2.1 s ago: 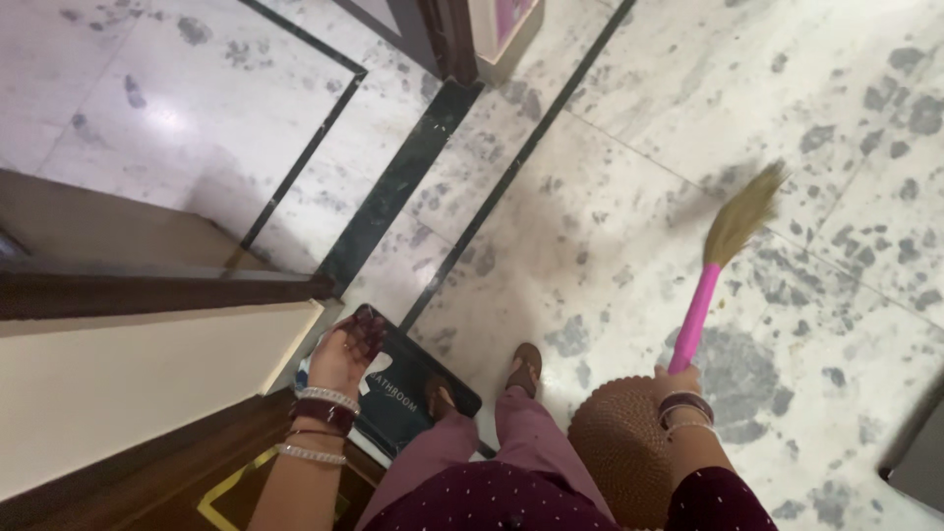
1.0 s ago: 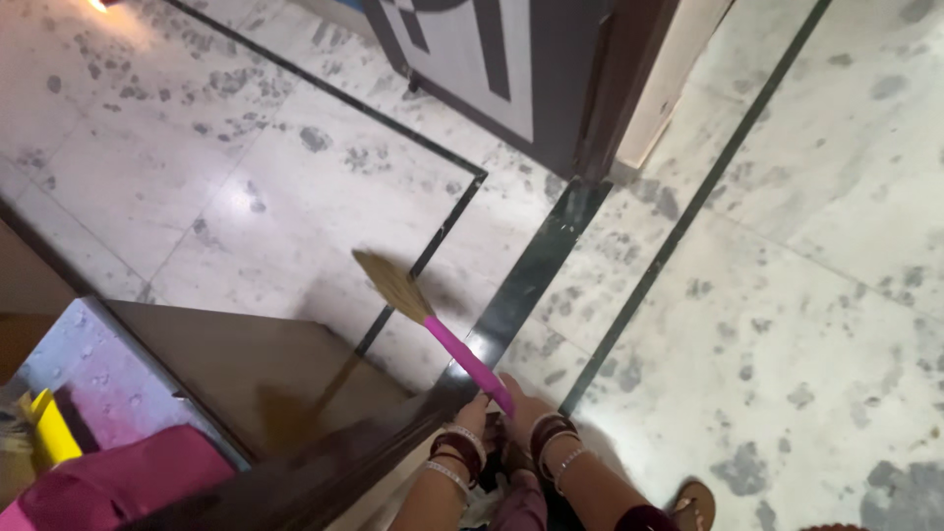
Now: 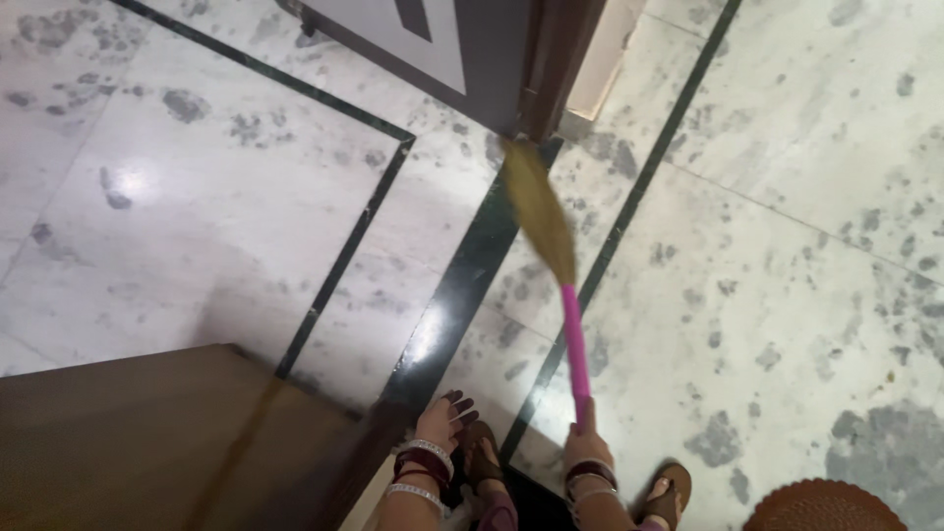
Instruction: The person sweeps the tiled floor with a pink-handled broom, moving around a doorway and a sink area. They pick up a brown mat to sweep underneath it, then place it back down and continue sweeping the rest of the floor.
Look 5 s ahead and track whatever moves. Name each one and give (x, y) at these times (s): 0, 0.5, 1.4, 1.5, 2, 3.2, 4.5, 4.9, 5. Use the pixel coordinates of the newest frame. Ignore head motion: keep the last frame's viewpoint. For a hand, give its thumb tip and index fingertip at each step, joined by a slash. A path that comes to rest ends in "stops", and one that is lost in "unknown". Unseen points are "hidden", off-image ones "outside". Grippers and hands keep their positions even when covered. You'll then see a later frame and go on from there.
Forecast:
grass broom with pink handle: (569, 292) (757, 285) (427, 360) (414, 385) (660, 361) (455, 279) (459, 183) (566, 271) (580, 288)
left hand: (449, 398)/(460, 393) (479, 415)/(489, 414) (486, 438)/(483, 425) (481, 440)/(474, 427) (487, 434)/(482, 423) (419, 395)/(423, 389) (391, 334)/(390, 324) (418, 355)/(423, 350) (423, 359)/(428, 353)
right hand: (573, 427)/(593, 399) (703, 415)/(724, 418) (505, 489)/(521, 486) (506, 481)/(523, 477) (705, 485)/(714, 503) (516, 374)/(534, 383) (496, 269)/(510, 290) (588, 386)/(596, 406) (589, 405)/(592, 425)

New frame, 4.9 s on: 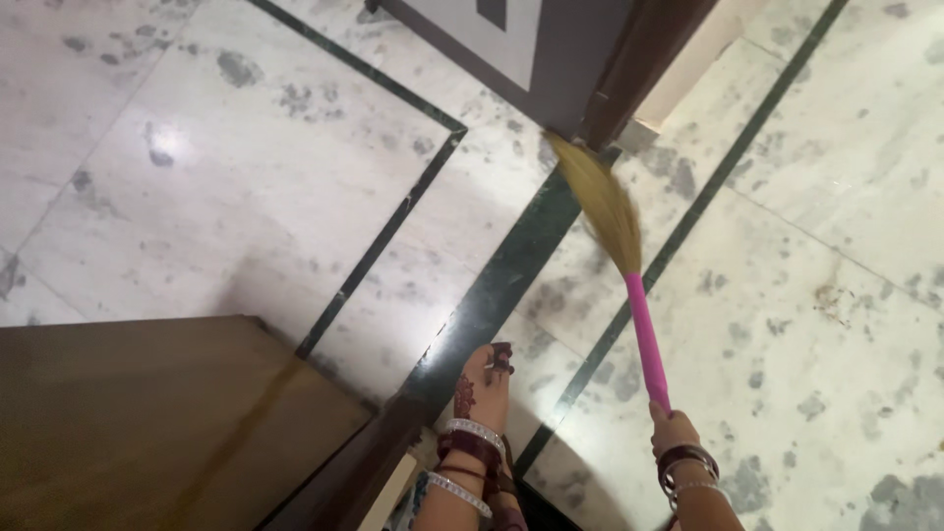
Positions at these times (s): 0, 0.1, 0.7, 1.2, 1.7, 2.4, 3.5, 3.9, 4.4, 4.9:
grass broom with pink handle: (634, 282) (647, 300) (538, 323) (529, 328) (526, 330) (555, 334) (631, 343) (518, 418) (607, 368) (809, 402)
left hand: (505, 355)/(508, 349) (510, 358)/(512, 353) (532, 446)/(534, 438) (531, 455)/(531, 443) (524, 459)/(526, 449) (522, 466)/(524, 455) (529, 467)/(531, 457) (537, 475)/(537, 465) (528, 474)/(528, 464) (559, 510)/(558, 495)
right hand: (651, 400)/(656, 421) (652, 420)/(650, 439) (530, 470)/(511, 477) (519, 501)/(519, 490) (517, 491)/(511, 487) (546, 470)/(530, 483) (612, 478)/(593, 486) outside (648, 495)/(660, 505) outside

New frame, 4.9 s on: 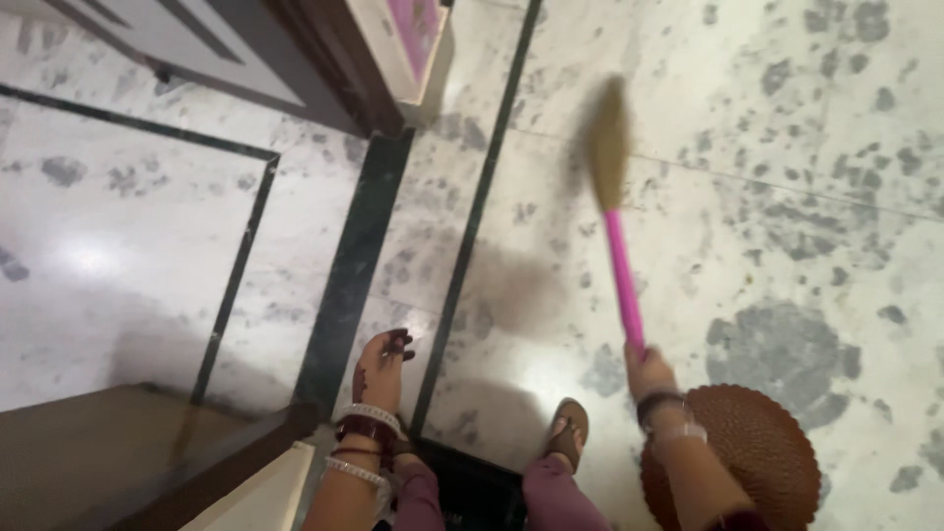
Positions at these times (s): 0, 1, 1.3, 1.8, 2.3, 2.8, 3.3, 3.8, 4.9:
grass broom with pink handle: (614, 218) (612, 246) (543, 259) (630, 165) (539, 158) (611, 26) (599, 47) outside (505, 257)
left hand: (401, 341)/(404, 334) (456, 354)/(464, 342) (483, 274)/(489, 265) (404, 172)/(414, 171) (418, 94)/(427, 94) (477, 9)/(484, 13) outside outside outside
right hand: (627, 346)/(639, 361) (618, 376)/(625, 388) (602, 348)/(615, 351) (603, 287)/(613, 303) (562, 236)/(574, 249) (581, 141)/(592, 162) (589, 130)/(597, 149) (691, 100)/(670, 130) (521, 248)/(517, 247)

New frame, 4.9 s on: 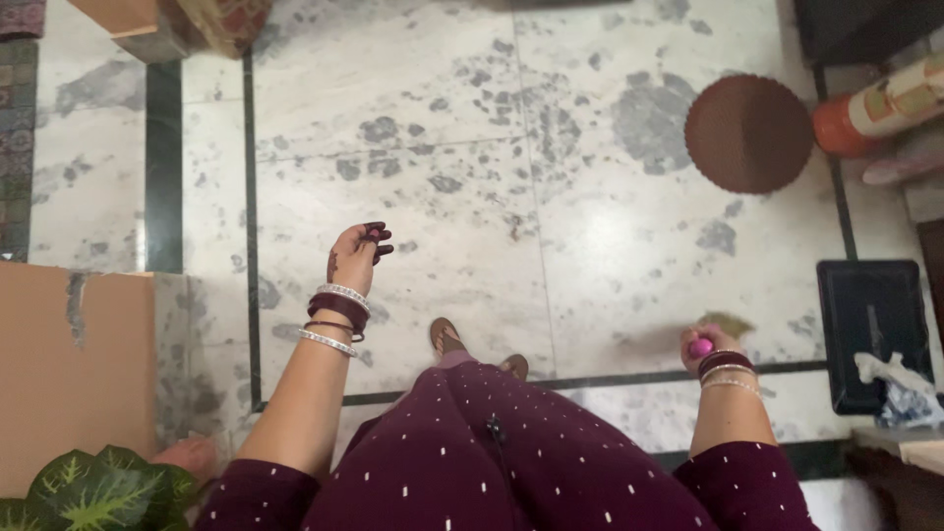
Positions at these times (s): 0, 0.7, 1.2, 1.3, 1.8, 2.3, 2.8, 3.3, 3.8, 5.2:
grass broom with pink handle: (711, 335) (596, 325) (424, 255) (411, 238) (551, 269) (501, 290) (428, 202) (593, 332) (524, 188) (454, 171)
left hand: (375, 234)/(381, 228) (402, 224)/(409, 219) (330, 235)/(336, 227) (330, 234)/(336, 227) (350, 217)/(358, 217) (351, 213)/(359, 214) (347, 218)/(356, 214) (391, 194)/(399, 192) (413, 166)/(423, 163) (473, 125)/(480, 125)
right hand: (696, 324)/(693, 328) (582, 369)/(580, 386) (440, 335)/(453, 335) (437, 329)/(450, 328) (495, 349)/(503, 363) (451, 349)/(473, 360) (423, 298)/(436, 302) (546, 343)/(532, 352) (503, 260)/(509, 267) (451, 253)/(463, 252)

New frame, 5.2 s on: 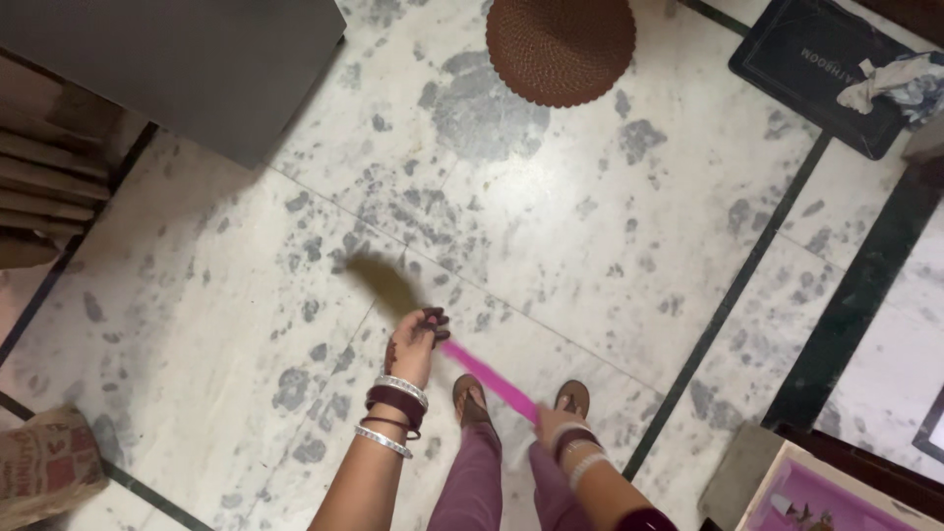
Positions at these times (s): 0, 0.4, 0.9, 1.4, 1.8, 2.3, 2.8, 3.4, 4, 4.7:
grass broom with pink handle: (448, 348) (441, 276) (718, 121) (507, 166) (483, 59) outside (510, 13) (563, 35) (654, 45) outside
round brown scalloped mat: (561, 37) (561, 37) (561, 37) (561, 37) (561, 37) (561, 37) (561, 37) (563, 19) (536, 38) (419, 10)
left hand: (433, 320)/(436, 308) (387, 302)/(394, 290) (413, 268)/(417, 260) (514, 198)/(514, 190) (524, 136)/(509, 137) (531, 53)/(508, 83) (534, 50)/(535, 49) (546, 112)/(535, 124) (484, 66)/(484, 59) outside
right hand: (544, 419)/(546, 399) (561, 350)/(565, 337) (689, 202)/(692, 239) (601, 233)/(613, 234) (625, 123)/(634, 119) (677, 13)/(679, 13) (646, 22)/(635, 3) (601, 39)/(613, 34) (667, 62)/(688, 81) outside

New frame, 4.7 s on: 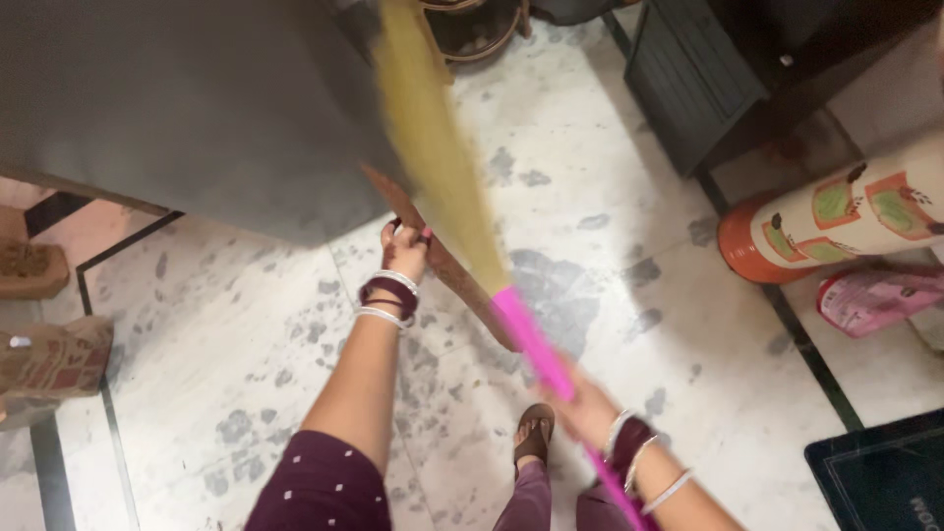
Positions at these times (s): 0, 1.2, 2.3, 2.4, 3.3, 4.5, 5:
grass broom with pink handle: (507, 301) (520, 332) (785, 422) (799, 388) (634, 274) (693, 235) (708, 233)
round brown scalloped mat: (443, 263) (367, 331) (551, 344) (553, 353) (506, 324) (504, 308) (495, 315)
left hand: (424, 236)/(422, 230) (330, 319)/(339, 311) (527, 350)/(518, 340) (537, 351)/(527, 344) (493, 334)/(481, 334) (493, 320)/(486, 315) (482, 326)/(473, 321)
right hand: (543, 396)/(555, 363) (560, 427)/(578, 403) outside (762, 524)/(745, 529) (619, 368)/(609, 377) (655, 317)/(639, 325) (698, 281)/(684, 296)

